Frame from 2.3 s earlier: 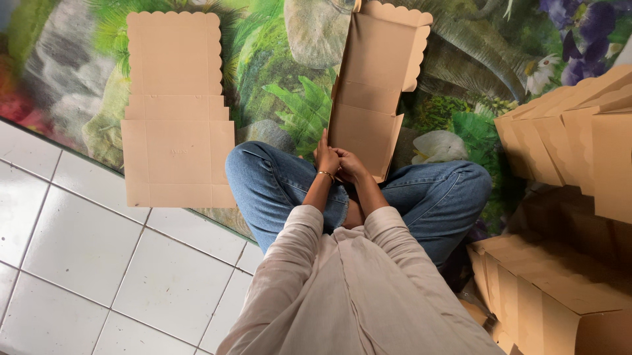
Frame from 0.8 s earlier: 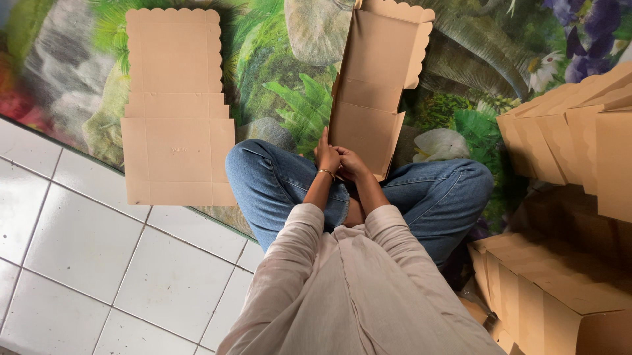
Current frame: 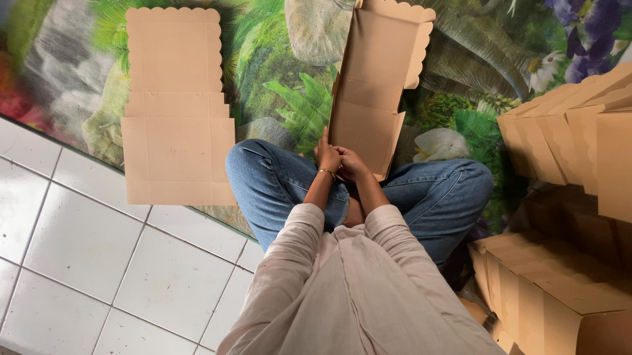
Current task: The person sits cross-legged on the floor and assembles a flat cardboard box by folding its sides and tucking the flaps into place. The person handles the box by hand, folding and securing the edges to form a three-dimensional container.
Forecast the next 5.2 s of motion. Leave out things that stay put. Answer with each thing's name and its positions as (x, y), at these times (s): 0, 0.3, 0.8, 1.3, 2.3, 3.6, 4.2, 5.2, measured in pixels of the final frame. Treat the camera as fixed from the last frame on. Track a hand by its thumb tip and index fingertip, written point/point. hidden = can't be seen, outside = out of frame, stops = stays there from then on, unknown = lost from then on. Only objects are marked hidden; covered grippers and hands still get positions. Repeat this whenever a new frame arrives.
brown cardboard box with scalloped lid: (372, 93) (372, 93) (372, 92) (372, 92) (375, 92) (372, 116) (375, 110) (371, 94)
right hand: (329, 160)/(326, 148) (328, 159)/(326, 148) (329, 159)/(327, 147) (329, 159)/(326, 147) (345, 149)/(340, 143) (403, 115)/(428, 115) (398, 100)/(402, 97) (396, 95)/(393, 104)

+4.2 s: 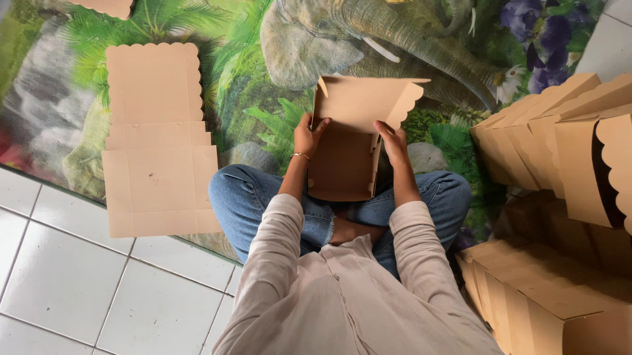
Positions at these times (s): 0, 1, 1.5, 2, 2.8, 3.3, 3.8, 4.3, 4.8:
brown cardboard box with scalloped lid: (352, 134) (347, 120) (345, 121) (345, 119) stops
left hand: (330, 121)/(320, 118) (369, 136)/(358, 135) (374, 143)/(367, 141) (371, 140)/(370, 139) (366, 145)/(362, 143) (365, 145)/(361, 144) (364, 145)/(361, 145) (368, 141)/(365, 147) (367, 137)/(365, 140)
right hand: (372, 124)/(376, 121) (370, 119)/(368, 127) (369, 135)/(367, 140) (371, 143)/(372, 145) (374, 144)/(375, 147) (373, 141)/(373, 146) (370, 139)/(374, 141) stops

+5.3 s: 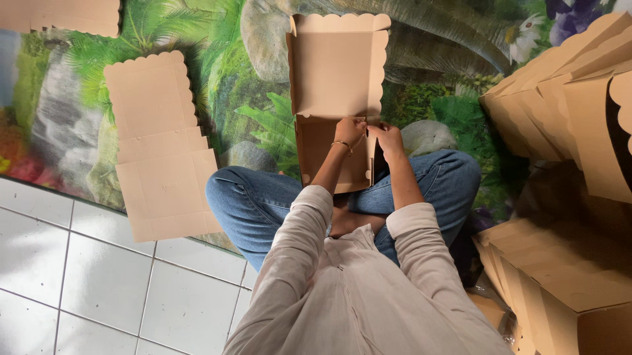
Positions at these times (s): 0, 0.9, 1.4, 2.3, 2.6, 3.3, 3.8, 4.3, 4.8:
left hand: (367, 123)/(363, 123) (368, 124)/(364, 122) (368, 123)/(366, 123) (368, 122)/(363, 120) (368, 120)/(363, 120) (367, 118)/(367, 122) (357, 126)/(356, 125) (300, 121)/(293, 119) (298, 122)/(298, 122)
right hand: (366, 125)/(370, 124) (363, 117)/(366, 122) (368, 120)/(372, 122) (370, 122)/(372, 125) (368, 122)/(372, 122) (364, 119)/(368, 121) (362, 121)/(368, 129) (303, 118)/(317, 122) (298, 123)/(301, 120)

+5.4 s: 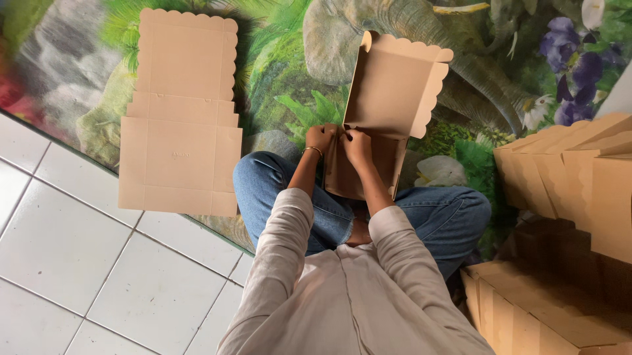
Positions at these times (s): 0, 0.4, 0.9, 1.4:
left hand: (334, 132)/(329, 131) (331, 131)/(326, 132) (332, 131)/(325, 129) (328, 127)/(326, 116)
right hand: (342, 135)/(345, 133) (339, 139)/(349, 142) (338, 153)/(345, 141) (337, 150)/(344, 139)

